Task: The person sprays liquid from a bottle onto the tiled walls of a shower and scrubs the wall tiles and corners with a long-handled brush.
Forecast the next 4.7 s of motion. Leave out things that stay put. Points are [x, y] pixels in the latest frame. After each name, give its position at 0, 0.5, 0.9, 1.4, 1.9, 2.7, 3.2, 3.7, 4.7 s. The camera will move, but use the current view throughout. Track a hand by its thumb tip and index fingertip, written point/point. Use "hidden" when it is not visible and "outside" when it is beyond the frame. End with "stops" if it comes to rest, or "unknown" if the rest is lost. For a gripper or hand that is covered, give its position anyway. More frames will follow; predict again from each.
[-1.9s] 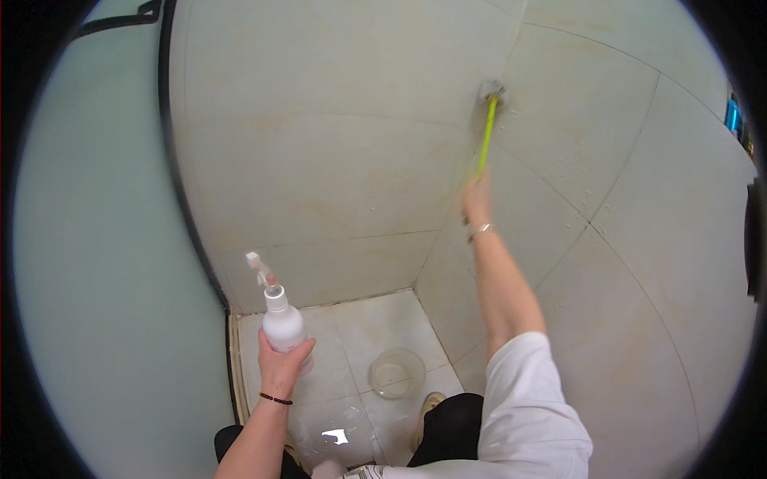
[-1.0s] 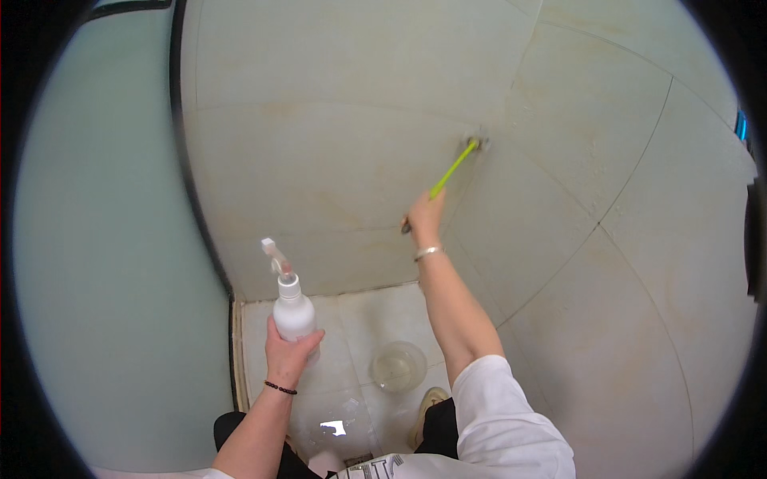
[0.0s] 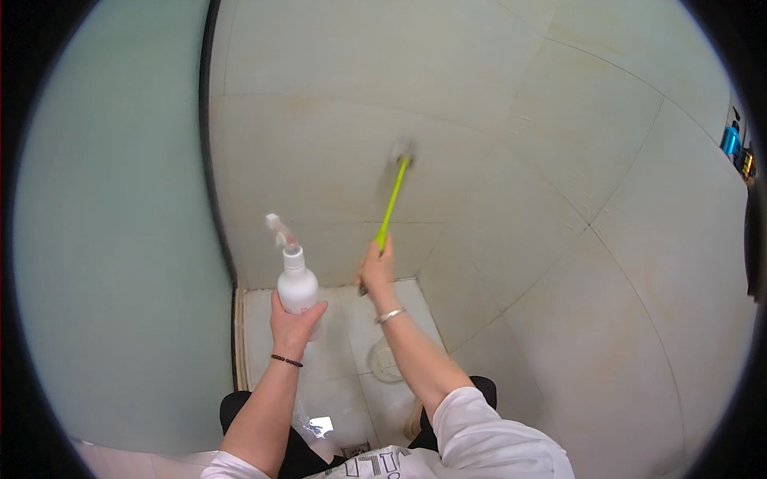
green long-handled scrub brush: [388, 213] [403, 238] [383, 253] [425, 237] [424, 244] [484, 226] [498, 238] [514, 257] [535, 273]
right hand: [374, 241]/[378, 233] [390, 259]/[404, 248] [373, 283]/[383, 270] [421, 249]/[422, 244] [415, 260]/[416, 257] [494, 252]/[497, 239] [511, 260]/[514, 245] [533, 289]/[536, 273] [558, 314]/[564, 294]

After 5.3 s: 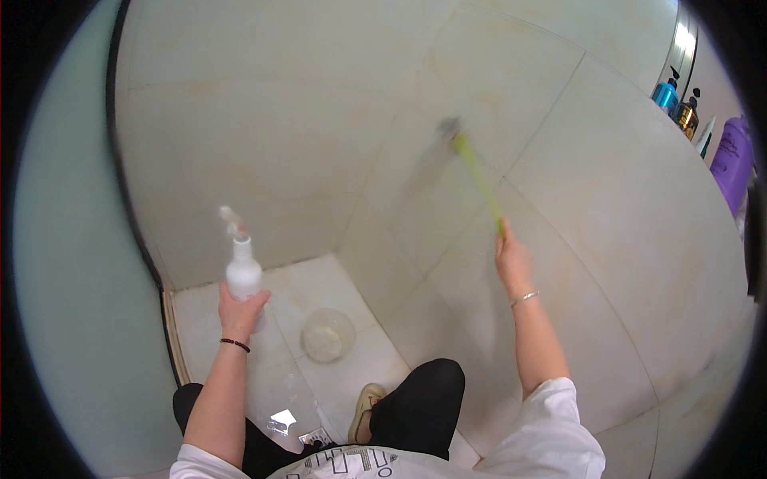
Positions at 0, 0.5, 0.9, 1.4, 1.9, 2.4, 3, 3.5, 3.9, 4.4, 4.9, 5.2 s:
white spray bottle: [243, 274] [241, 275] [244, 273] [245, 272] [236, 277] [229, 280] [234, 278] [241, 274] [234, 275] [240, 277] [249, 279] [251, 280]
green long-handled scrub brush: [483, 189] [475, 181] [410, 227] [423, 204] [494, 185] [519, 222] [525, 191] [484, 187] [550, 198] [570, 229] [541, 273] [454, 301]
right hand: [495, 240]/[498, 221] [488, 230]/[494, 212] [437, 246]/[434, 231] [445, 246]/[440, 229] [497, 251]/[499, 230] [522, 286]/[529, 264] [520, 255]/[529, 233] [496, 244]/[499, 223] [532, 265]/[542, 243] [548, 300]/[562, 280] [527, 334]/[534, 317] [486, 330]/[484, 312]

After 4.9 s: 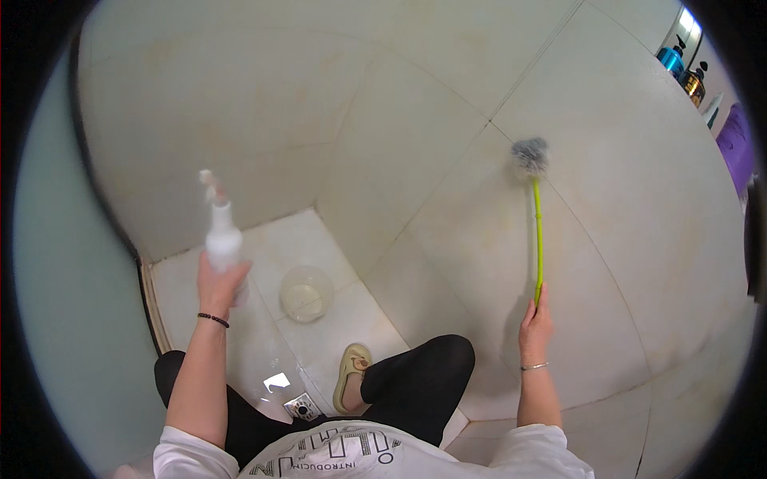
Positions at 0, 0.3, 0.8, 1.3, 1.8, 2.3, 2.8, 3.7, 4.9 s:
green long-handled scrub brush: [539, 237] [444, 263] [432, 255] [418, 216] [398, 221] [461, 192] [476, 228] [499, 237] [452, 236]
right hand: [522, 304]/[531, 285] [479, 296]/[477, 277] [467, 286]/[460, 267] [452, 256]/[449, 235] [432, 265]/[429, 249] [481, 258]/[481, 238] [486, 288]/[490, 268] [508, 300]/[520, 280] [484, 273]/[488, 254]

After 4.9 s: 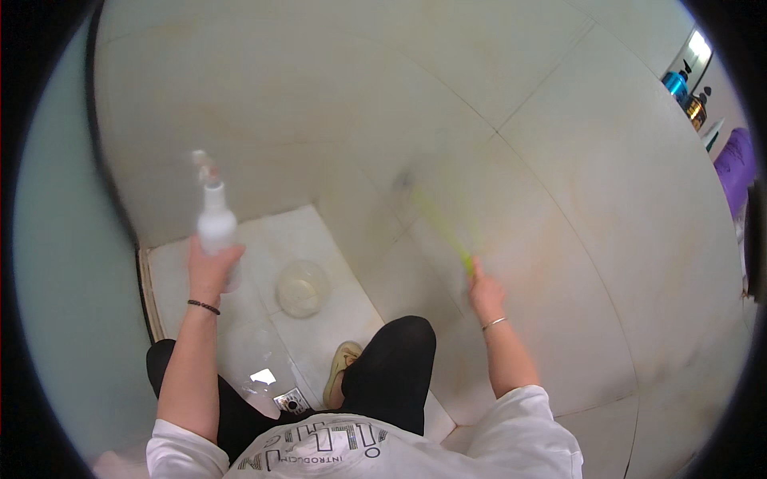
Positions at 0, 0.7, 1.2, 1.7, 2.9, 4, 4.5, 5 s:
white spray bottle: [217, 226] [231, 233] [284, 205] [272, 215] [294, 215] hidden [283, 205] [286, 202]
green long-handled scrub brush: [446, 235] [394, 258] [388, 188] [362, 186] [349, 203] [362, 213] [367, 209] [369, 231]
left hand: [238, 244]/[215, 228] [256, 256]/[226, 226] [304, 231]/[275, 204] [292, 233]/[268, 216] [311, 232]/[287, 218] unknown
right hand: [475, 273]/[480, 255] [416, 273]/[414, 260] [397, 226]/[403, 211] [363, 233]/[371, 221] [352, 214]/[353, 212] [370, 237]/[371, 232] [388, 240]/[388, 230] [392, 256]/[393, 243]

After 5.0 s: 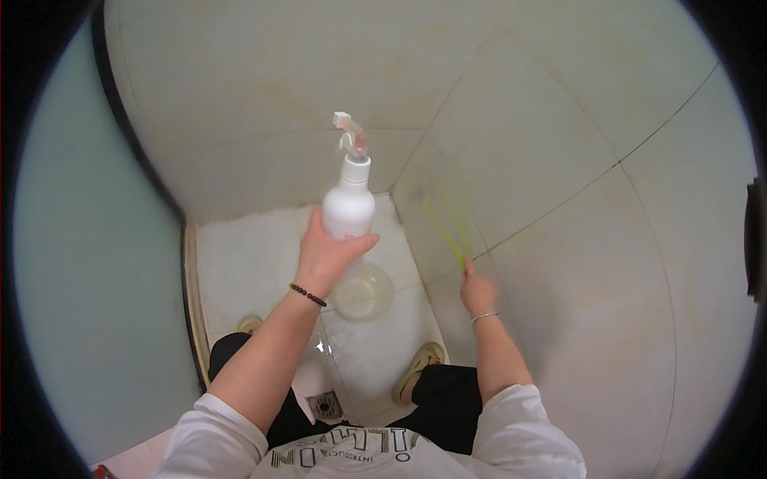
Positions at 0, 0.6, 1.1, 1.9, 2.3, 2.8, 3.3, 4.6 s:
white spray bottle: [349, 206] [381, 242] [355, 259] stops
green long-handled scrub brush: [449, 238] [448, 286] [445, 268] [464, 274] [454, 296] [469, 284] [479, 277] [447, 310]
left hand: [377, 233]/[349, 207] [387, 270]/[367, 230] [370, 293]/[351, 251] stops
right hand: [470, 274]/[474, 258] [466, 296]/[472, 291] [448, 305]/[448, 311] [461, 313]/[465, 302] [455, 327]/[452, 324] [468, 324]/[464, 328] [469, 322]/[464, 326] [451, 319]/[444, 327]

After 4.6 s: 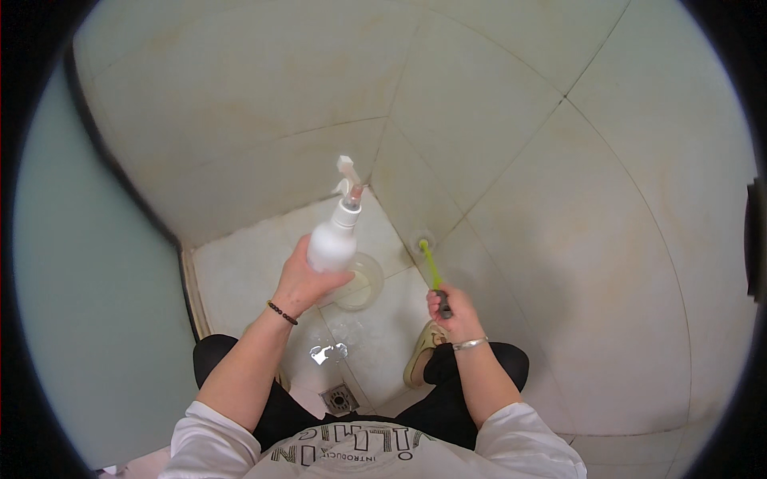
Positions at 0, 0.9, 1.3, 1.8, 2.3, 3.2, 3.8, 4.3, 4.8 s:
white spray bottle: [333, 244] [368, 277] [373, 288] [395, 340] [389, 363] [369, 304] [363, 286] [364, 284] [357, 283]
green long-handled scrub brush: [434, 273] [440, 292] [443, 273] [438, 263] [439, 240] [416, 227] [411, 240] [421, 233] [422, 229]
left hand: [350, 272]/[327, 236] [375, 309]/[359, 261] [382, 319]/[369, 263] [388, 365]/[400, 318] [379, 396]/[407, 343] [380, 337]/[366, 299] [378, 314]/[360, 284] [375, 311]/[357, 281] [370, 310]/[355, 279]
right hand: [439, 281]/[434, 289] [448, 300]/[439, 307] [453, 296]/[445, 304] [448, 294]/[442, 302] [453, 263]/[446, 271] [424, 244]/[421, 251] [420, 241]/[418, 249] [423, 236]/[421, 243] [430, 236]/[427, 244]

